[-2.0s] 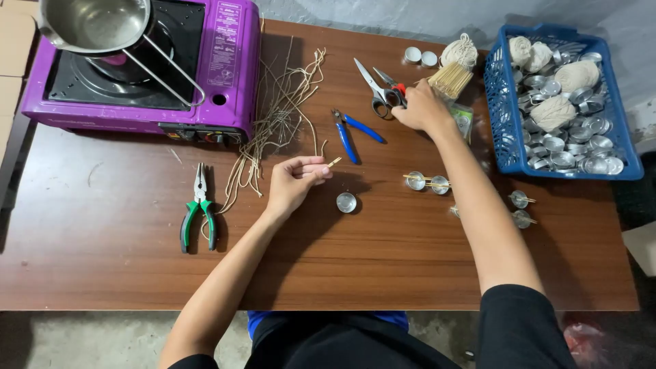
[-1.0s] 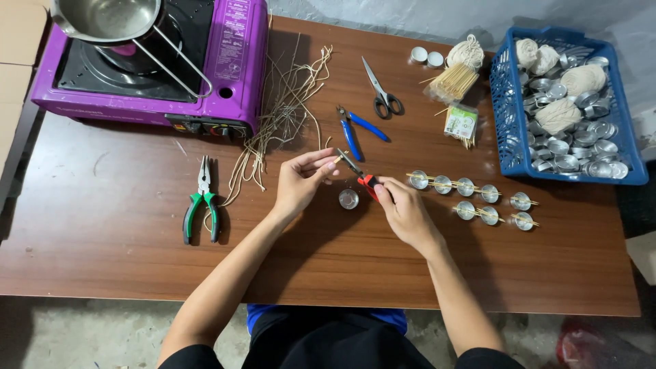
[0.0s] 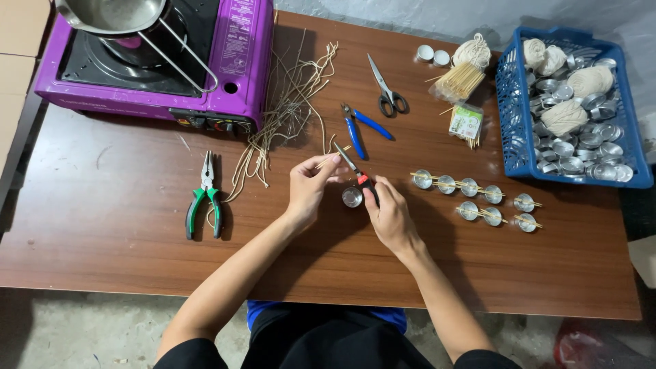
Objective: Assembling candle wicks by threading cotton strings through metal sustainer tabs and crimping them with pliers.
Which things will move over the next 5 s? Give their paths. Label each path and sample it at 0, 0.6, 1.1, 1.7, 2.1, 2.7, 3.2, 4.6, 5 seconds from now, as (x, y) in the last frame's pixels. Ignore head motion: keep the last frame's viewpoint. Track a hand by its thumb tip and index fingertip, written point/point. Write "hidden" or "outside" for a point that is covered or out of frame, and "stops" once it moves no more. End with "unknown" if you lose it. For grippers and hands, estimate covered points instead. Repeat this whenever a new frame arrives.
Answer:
left hand: (338, 157)/(340, 154) (338, 155)/(340, 154) (342, 157)/(342, 156) (344, 157)/(343, 156) (345, 156)/(342, 154) (346, 157)/(345, 155) (348, 158)/(347, 157) stops

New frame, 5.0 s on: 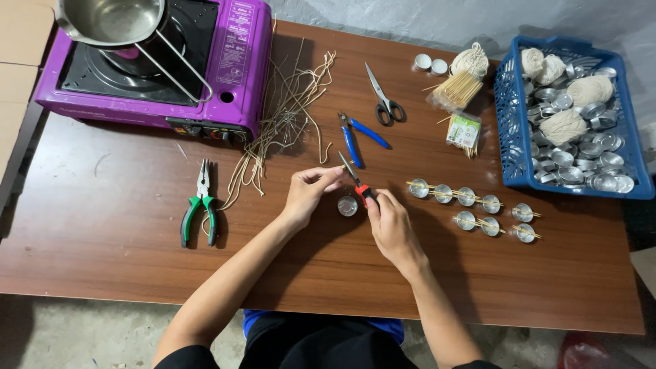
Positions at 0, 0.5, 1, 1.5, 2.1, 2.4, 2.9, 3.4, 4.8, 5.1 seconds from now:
right hand: (368, 199)/(371, 205) (360, 200)/(368, 202) (361, 201)/(370, 205) (363, 203)/(370, 208) (358, 203)/(367, 207) (355, 203)/(367, 207) (363, 202)/(373, 209) (372, 198)/(375, 205) (366, 206)/(370, 211) (361, 201)/(365, 208)

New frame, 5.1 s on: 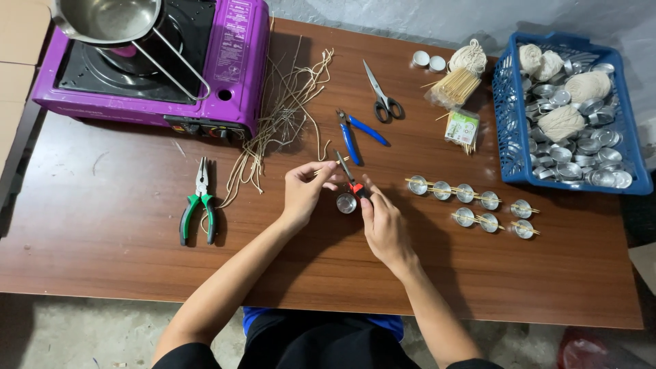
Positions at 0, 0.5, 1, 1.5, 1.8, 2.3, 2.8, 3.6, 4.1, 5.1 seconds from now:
red-handled pliers: (356, 188) (357, 186) (356, 185) (356, 184) (356, 183) (430, 121) (417, 106) stops
black-handled scissors: (381, 97) (381, 97) (381, 97) (381, 97) (381, 97) (381, 97) (381, 97) (381, 97) (381, 97) (348, 192)
wooden toothpick wick holder: (333, 166) (334, 166) (334, 167) (333, 166) (334, 166) (317, 162) (319, 169) (322, 181) stops
left hand: (338, 163)/(338, 162) (342, 162)/(340, 163) (341, 164)/(340, 164) (340, 164)/(339, 165) (337, 163)/(337, 165) (324, 163)/(320, 163) (321, 174)/(314, 171) (319, 167)/(316, 160) (318, 158)/(310, 153) (308, 152)/(300, 148)
right hand: (360, 197)/(364, 204) (363, 199)/(367, 200) (361, 199)/(367, 202) (358, 199)/(366, 202) (360, 196)/(366, 199) (424, 131)/(438, 136) (413, 118)/(429, 117) (386, 136)/(389, 126) (385, 115)/(392, 104) (340, 198)/(344, 203)

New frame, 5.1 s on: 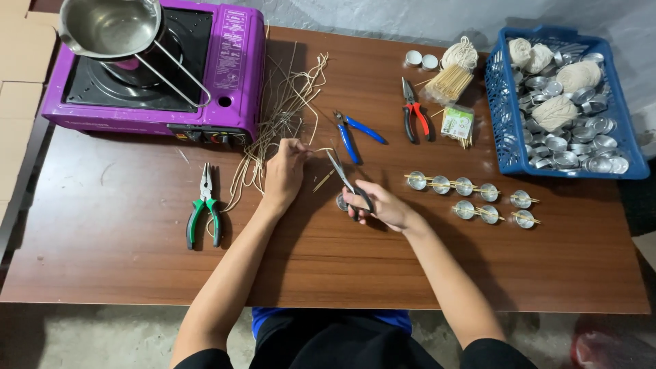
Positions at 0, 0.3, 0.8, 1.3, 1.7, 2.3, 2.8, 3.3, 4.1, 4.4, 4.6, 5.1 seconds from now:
black-handled scissors: (350, 188) (346, 187) (346, 186) (347, 185) (347, 184) (346, 187) (353, 179) (398, 119) (388, 114) stops
short cotton wick: hidden hidden hidden hidden hidden hidden hidden hidden (313, 127) (314, 126) (315, 136) (308, 152)
left hand: (309, 152)/(301, 149) (318, 157)/(308, 154) (322, 159)/(316, 157) (327, 162)/(322, 155) (325, 162)/(315, 156) (324, 165)/(315, 156) (313, 158)/(308, 153) (306, 151)/(306, 151) (307, 159)/(301, 157) (305, 160)/(300, 156) (305, 155)/(301, 147) (300, 147)/(302, 148)
right hand: (342, 196)/(347, 200) (333, 197)/(337, 196) (337, 199)/(341, 198) (339, 199)/(344, 199) (341, 197)/(344, 199) (341, 200)/(344, 201) (346, 198)/(349, 192) (399, 136)/(395, 133) (322, 127)/(322, 122) (319, 128)/(321, 129) (321, 135)/(321, 134) (332, 170)/(329, 166)

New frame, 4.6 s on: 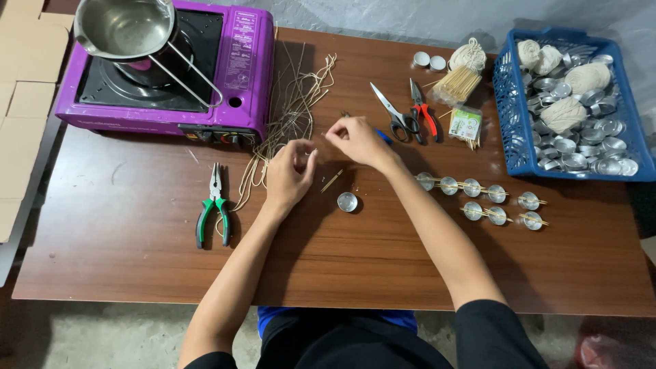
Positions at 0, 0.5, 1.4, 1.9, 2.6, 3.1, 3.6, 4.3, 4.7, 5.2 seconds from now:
wooden toothpick wick holder: (332, 180) (332, 180) (349, 169) (348, 171) (344, 169) (348, 175) (348, 177) (347, 179) (348, 181) (349, 175)
short cotton wick: (323, 136) (317, 152) (316, 152) (340, 164) (348, 168) (348, 173) (348, 180) (346, 182) (347, 184) hidden
left hand: (314, 155)/(310, 147) (309, 148)/(312, 149) (336, 163)/(331, 150) (341, 169)/(334, 152) (344, 169)/(318, 158) (348, 174)/(347, 168) stops
right hand: (329, 136)/(329, 135) (340, 171)/(337, 166) (355, 175)/(356, 171) (354, 176)/(354, 173) (351, 177)/(348, 172) (353, 179)/(351, 172) (352, 181)/(351, 174) (354, 184)/(350, 181) (355, 184)/(351, 181) (350, 181)/(349, 175)

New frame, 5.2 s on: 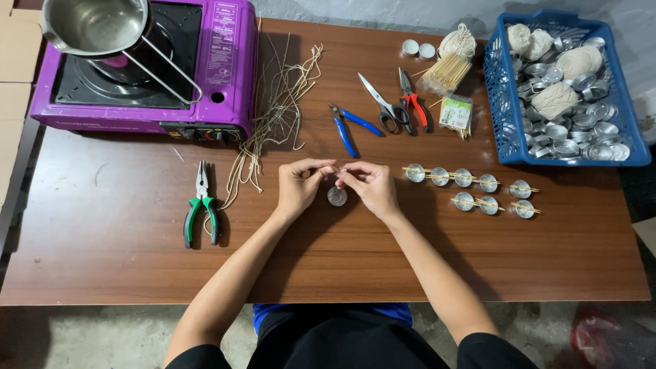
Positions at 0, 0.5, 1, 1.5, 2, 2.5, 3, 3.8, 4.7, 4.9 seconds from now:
wooden toothpick wick holder: (337, 169) (337, 168) (338, 168) (338, 168) (340, 165) (342, 176) (338, 192) stops
short cotton wick: hidden hidden hidden hidden (341, 163) (342, 175) (341, 191) stops
left hand: (337, 167)/(338, 163) (335, 166)/(335, 160) (335, 166)/(334, 160) (336, 165)/(336, 162) (335, 164)/(333, 158) (332, 185)/(324, 181) (325, 202)/(326, 194) (324, 202)/(324, 192) (321, 209)/(326, 189) (322, 207)/(325, 189)
right hand: (339, 175)/(338, 169) (339, 169)/(336, 166) (339, 171)/(339, 164) (342, 169)/(338, 168) (347, 170)/(345, 163) (352, 175)/(347, 172) (353, 194)/(349, 192) (351, 196)/(351, 192) (354, 207)/(352, 182) (342, 211)/(343, 185)

